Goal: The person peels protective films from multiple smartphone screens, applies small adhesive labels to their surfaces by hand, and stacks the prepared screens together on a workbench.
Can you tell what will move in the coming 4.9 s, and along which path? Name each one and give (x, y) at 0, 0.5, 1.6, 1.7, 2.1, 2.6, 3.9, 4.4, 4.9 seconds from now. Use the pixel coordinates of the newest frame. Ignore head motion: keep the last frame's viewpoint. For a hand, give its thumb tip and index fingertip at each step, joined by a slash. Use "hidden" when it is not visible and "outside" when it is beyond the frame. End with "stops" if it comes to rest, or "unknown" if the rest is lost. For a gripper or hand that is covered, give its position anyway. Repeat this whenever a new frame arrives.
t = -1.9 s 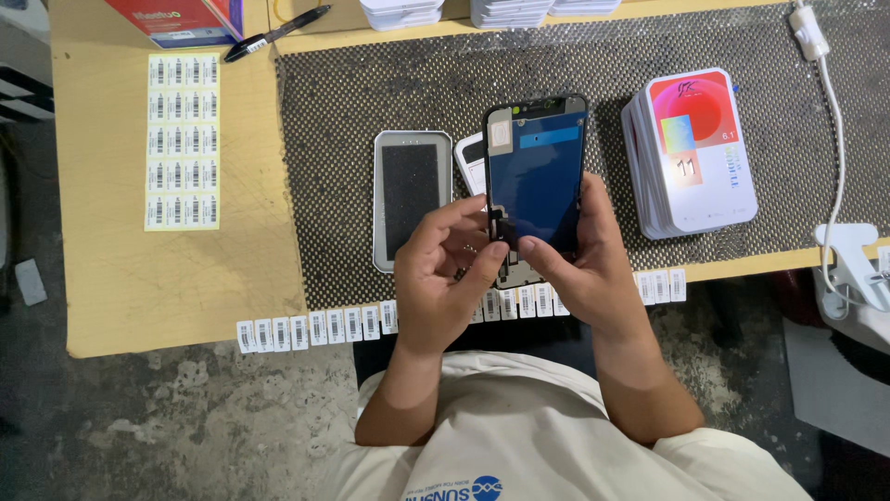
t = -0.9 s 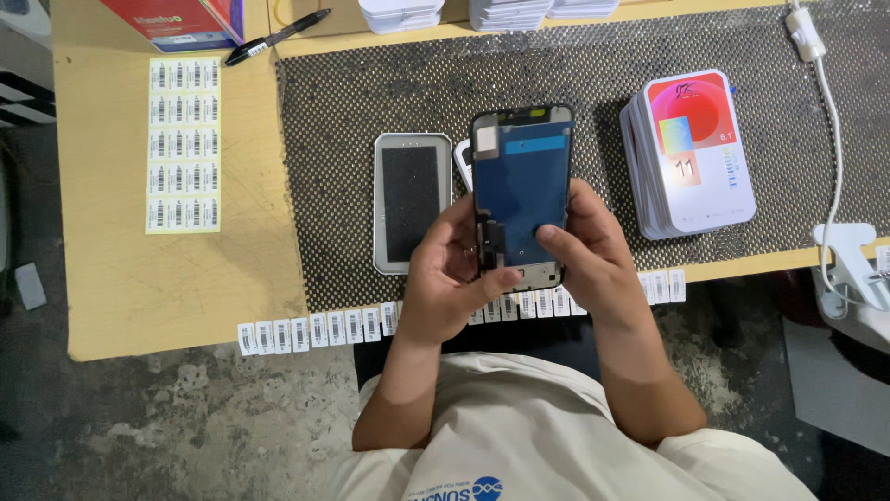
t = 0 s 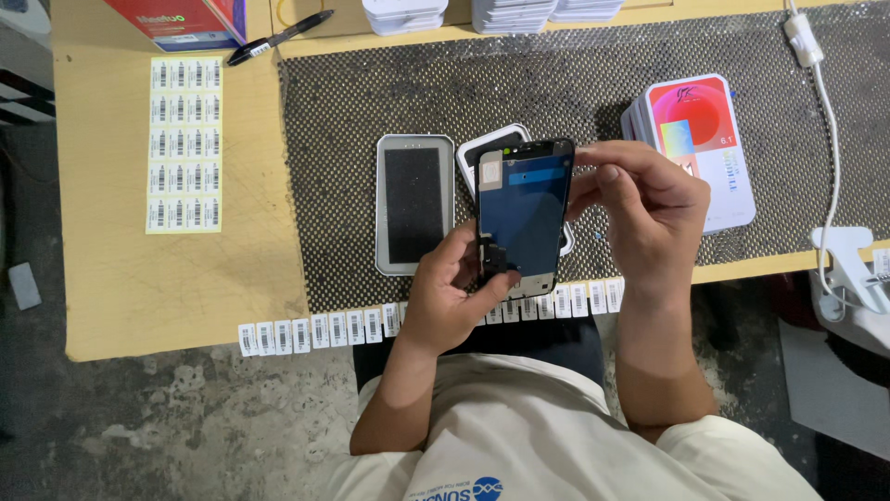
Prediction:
smartphone screen with blue film: (523, 218) (524, 222) (489, 207) (489, 205) (498, 209) (515, 214) (521, 217) (512, 216) (520, 224)
small white barcode label: (677, 285) (677, 285) (677, 285) (677, 285) (677, 285) (676, 286) (521, 208) (517, 203) (523, 207)
left hand: (520, 276)/(503, 221) (519, 278)/(505, 228) (478, 262)/(466, 208) (481, 265)/(476, 220) (490, 270)/(487, 231) (504, 276)/(502, 236) (513, 278)/(512, 239) (507, 274)/(502, 232) (515, 276)/(454, 189)
right hand: (612, 166)/(591, 156) (593, 171)/(590, 161) (543, 267)/(547, 261) (543, 268)/(548, 261) (652, 252)/(654, 263) (683, 286)/(673, 306) (514, 208)/(545, 194) (553, 192)/(612, 166) (546, 252)/(538, 216)

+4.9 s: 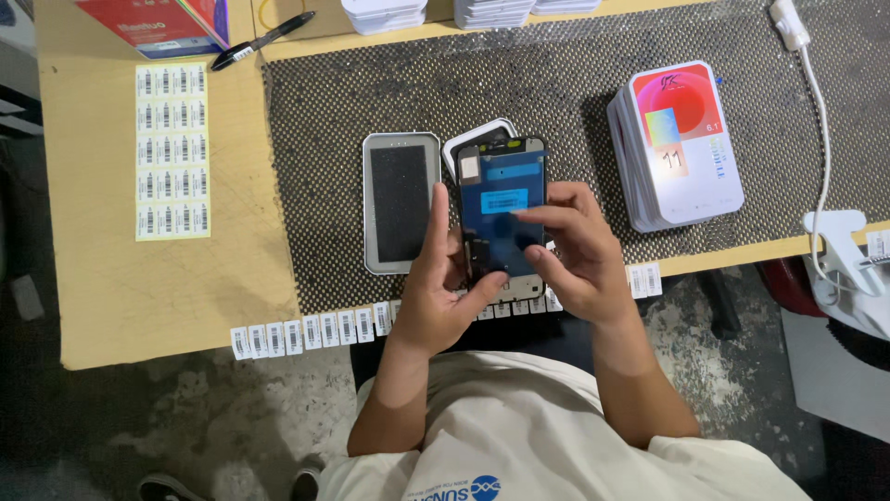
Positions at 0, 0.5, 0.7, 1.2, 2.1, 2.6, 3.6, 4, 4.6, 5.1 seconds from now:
smartphone screen with blue film: (503, 218) (473, 186) (495, 179) (492, 199) (486, 188) (485, 188) (497, 189) (497, 189) (497, 189) hidden
red and white tin lid with foam lining: (402, 203) (402, 203) (402, 203) (402, 203) (402, 203) (402, 203) (401, 197) (404, 191) (472, 186) (485, 192)
white tin base: (473, 150) (473, 150) (473, 150) (473, 150) (482, 195) (481, 194) (492, 192) (492, 192) (492, 192) hidden
left hand: (500, 272)/(435, 186) (504, 254)/(450, 191) (524, 275)/(503, 201) (468, 249)/(450, 195) (459, 227)/(453, 186) (473, 234)/(455, 202) (404, 244)/(356, 204) (401, 240)/(369, 186) (492, 266)/(467, 204) (486, 269)/(480, 220)
right hand: (530, 246)/(521, 211) (491, 271)/(505, 199) (497, 263)/(518, 193) (568, 214)/(539, 186) (514, 261)/(504, 218) (508, 263)/(501, 219) (489, 287)/(472, 245) (482, 286)/(469, 237) (506, 272)/(509, 190) (524, 271)/(503, 212)

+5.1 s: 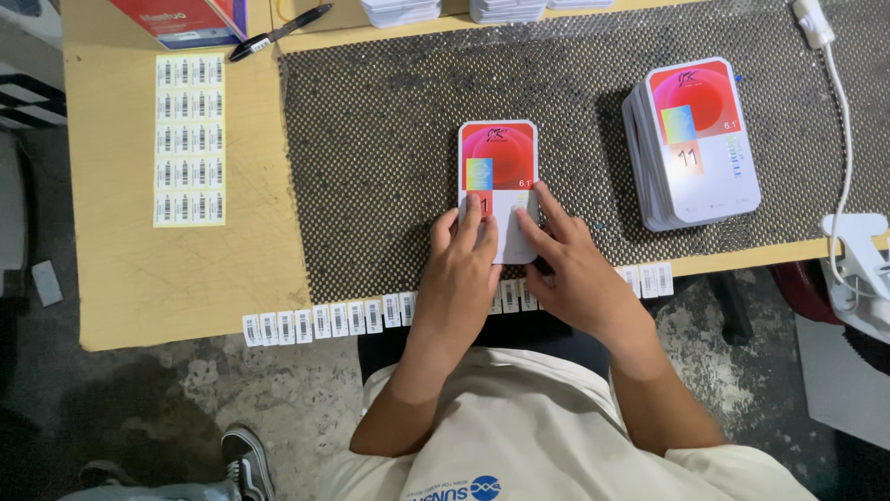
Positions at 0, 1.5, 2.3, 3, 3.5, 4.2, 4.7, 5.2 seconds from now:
red and white tin lid with foam lining: (498, 192) (593, 167) (691, 146) (527, 178) hidden hidden hidden hidden
stack of red and white screen tins: (693, 143) (693, 143) (690, 147) (525, 169) (504, 173) (517, 184) (502, 198) (558, 151)
left hand: (496, 268)/(491, 219) (577, 226)/(555, 162) (706, 204)/(639, 143) (512, 241)/(462, 171) (476, 253)/(430, 169) (471, 244)/(459, 195) (421, 215)/(385, 176) (379, 210)/(391, 178)
right hand: (534, 272)/(515, 213) (632, 191)/(662, 126) (688, 149)/(700, 143) (529, 204)/(560, 138) (504, 237)/(527, 188) (526, 242)/(548, 171) (515, 246)/(515, 234) (530, 191)/(545, 158)

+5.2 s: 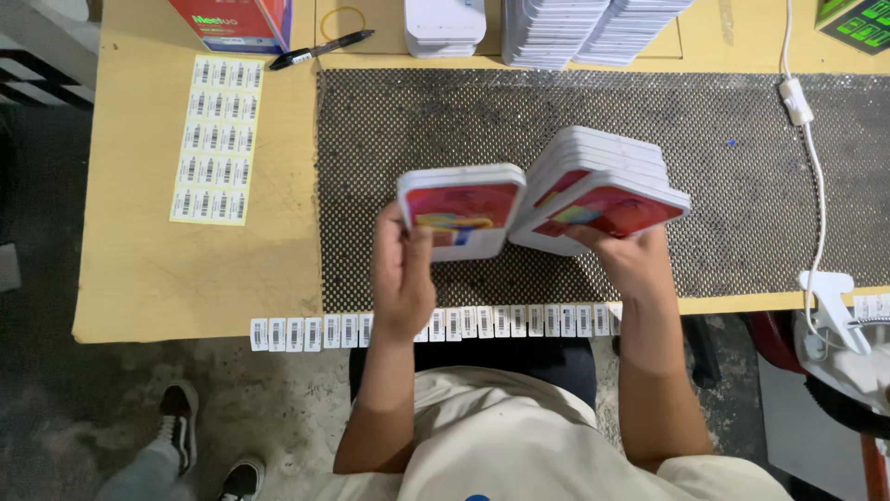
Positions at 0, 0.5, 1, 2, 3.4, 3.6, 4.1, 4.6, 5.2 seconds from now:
stack of red and white screen tins: (591, 192) (557, 205) (560, 217) (553, 219) (555, 220) (559, 220) (608, 278) (565, 232) (559, 233)
yellow rubber band: (452, 223) hidden hidden hidden (578, 288) (593, 300) (579, 282) (524, 197) hidden
left hand: (420, 228)/(431, 199) (499, 235)/(504, 213) (535, 253)/(491, 173) (526, 278)/(487, 181) (554, 278)/(504, 203) (557, 273)/(508, 208) (584, 304)/(559, 249) (559, 284)/(497, 216) (551, 287)/(487, 185)
right hand: (555, 225)/(572, 197) (531, 262)/(536, 207) (530, 261)/(541, 224) (536, 260)/(538, 246) (598, 326)/(606, 288) (637, 354)/(625, 337) (594, 220)/(587, 213) (536, 187)/(540, 197) (641, 267)/(577, 171)

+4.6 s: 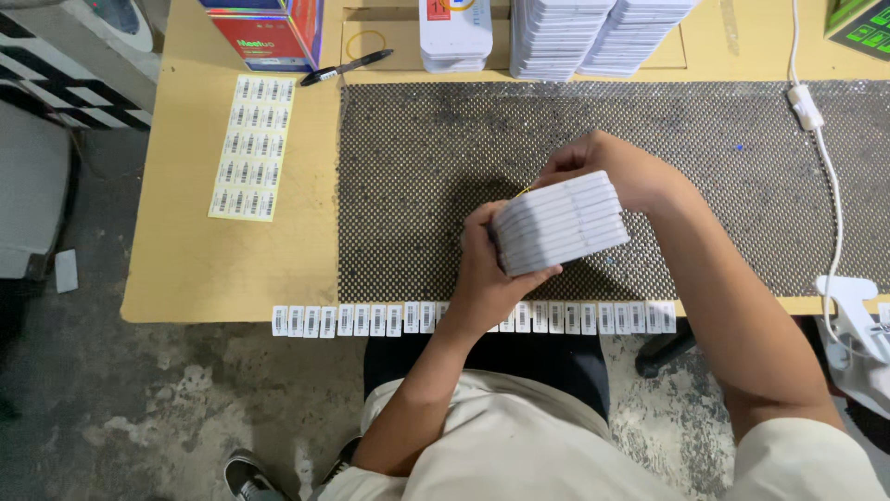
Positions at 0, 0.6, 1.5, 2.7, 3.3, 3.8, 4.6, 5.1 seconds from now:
stack of red and white screen tins: (559, 224) (551, 225) (548, 224) (657, 162) (715, 150) stops
yellow rubber band: (523, 193) hidden hidden (660, 157) (722, 141) (731, 137) (737, 132) (733, 126)
left hand: (556, 275)/(497, 210) (541, 270)/(484, 178) (534, 267)/(488, 194) (588, 285)/(563, 218) (602, 284)/(583, 231) (603, 286)/(584, 233) (599, 291)/(583, 239) (566, 270)/(552, 215)
right hand: (533, 183)/(538, 194) (628, 252)/(572, 169) (557, 286)/(552, 224) (669, 167)/(667, 157) (728, 148)/(725, 145) (735, 141)/(734, 130) (681, 209)/(771, 130) (600, 180)/(608, 141)

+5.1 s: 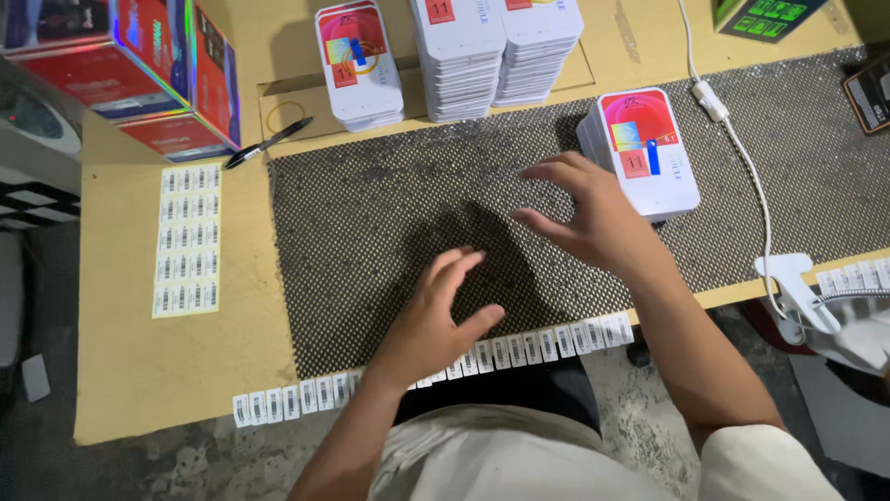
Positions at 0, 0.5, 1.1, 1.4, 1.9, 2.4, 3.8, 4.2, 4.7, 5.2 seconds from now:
short stack of red and white tins with taped rubber bands: (359, 65) (359, 65) (359, 57) (367, 79) (408, 232) (377, 254) (335, 262) (332, 257) (336, 264) (396, 249)
left hand: (502, 315)/(484, 259) (331, 102)/(303, 99) (345, 61)/(342, 82) (352, 87)/(343, 92) (414, 268)/(386, 233) (367, 285)/(340, 257) (330, 283)/(299, 263) (330, 275)/(292, 252) (350, 292)/(294, 265) (425, 286)/(352, 246)
right hand: (520, 219)/(520, 180) (364, 94)/(396, 60) (356, 78)/(376, 53) (367, 101)/(383, 90) (421, 283)/(434, 223) (377, 314)/(407, 245) (345, 314)/(372, 248) (342, 302)/(369, 240) (344, 313)/(371, 243) (405, 295)/(433, 228)

